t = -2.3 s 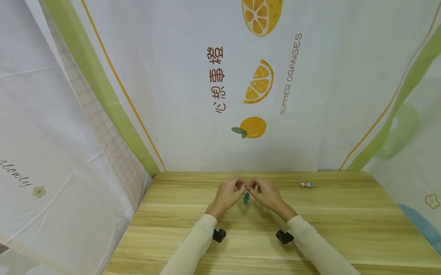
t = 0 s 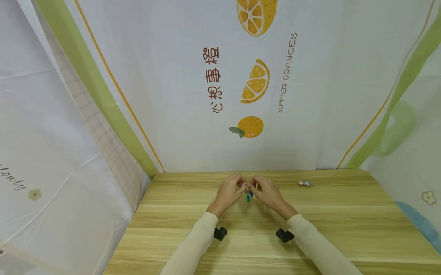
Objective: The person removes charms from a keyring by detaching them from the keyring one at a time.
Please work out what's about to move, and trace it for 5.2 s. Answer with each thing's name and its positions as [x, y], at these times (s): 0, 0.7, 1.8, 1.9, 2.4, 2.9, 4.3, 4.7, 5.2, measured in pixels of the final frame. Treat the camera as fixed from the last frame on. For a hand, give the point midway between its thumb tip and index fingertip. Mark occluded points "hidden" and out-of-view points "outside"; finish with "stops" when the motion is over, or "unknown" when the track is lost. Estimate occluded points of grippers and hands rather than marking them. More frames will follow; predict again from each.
blue charm with ring: [251, 194] [248, 193] [249, 194] [248, 193] [247, 191] hidden [255, 187] [264, 189] [278, 190]
right hand: [246, 188] [246, 188] [245, 188] [245, 189] [245, 186] [245, 188] [254, 183] [262, 181] [275, 180]

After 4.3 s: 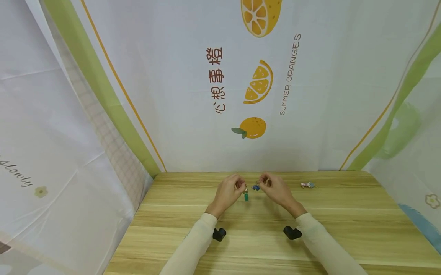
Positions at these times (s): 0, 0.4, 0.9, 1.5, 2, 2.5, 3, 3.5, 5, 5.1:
blue charm with ring: [256, 188] [266, 190] [279, 191] [289, 190] [297, 190] [304, 193] [308, 194] stops
right hand: [256, 183] [264, 182] [277, 181] [291, 181] [298, 180] [304, 184] [312, 183] [319, 186] [320, 189] [314, 187]

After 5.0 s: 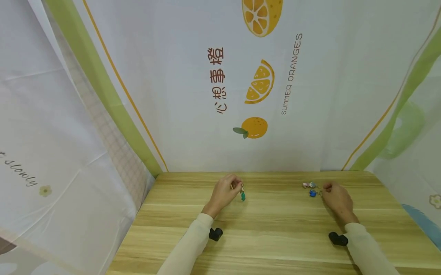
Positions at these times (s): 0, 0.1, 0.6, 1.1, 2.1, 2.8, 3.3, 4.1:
left hand: [239, 184] [239, 184] [240, 184] [242, 184] [243, 186] [249, 189] stops
right hand: [321, 189] [316, 187] [274, 189] [246, 189] [247, 187] stops

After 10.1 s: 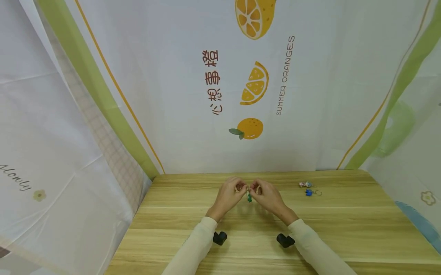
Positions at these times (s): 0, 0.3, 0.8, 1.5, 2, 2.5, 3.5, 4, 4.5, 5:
green charm with ring: [249, 199] [250, 198] [251, 200] [254, 195] [262, 193] [273, 193] [295, 194] [303, 197] [306, 198] [313, 199]
metal keyring with key: [247, 193] [248, 193] [243, 193] [242, 192] [239, 192] [236, 191] [226, 191] [219, 192] [215, 195] [211, 197]
left hand: [244, 187] [245, 188] [241, 186] [239, 185] [236, 185] [233, 185] [221, 184] [213, 186] [207, 189] [204, 194]
right hand: [247, 191] [247, 191] [249, 192] [252, 188] [261, 186] [273, 185] [296, 184] [304, 187] [314, 191] [323, 195]

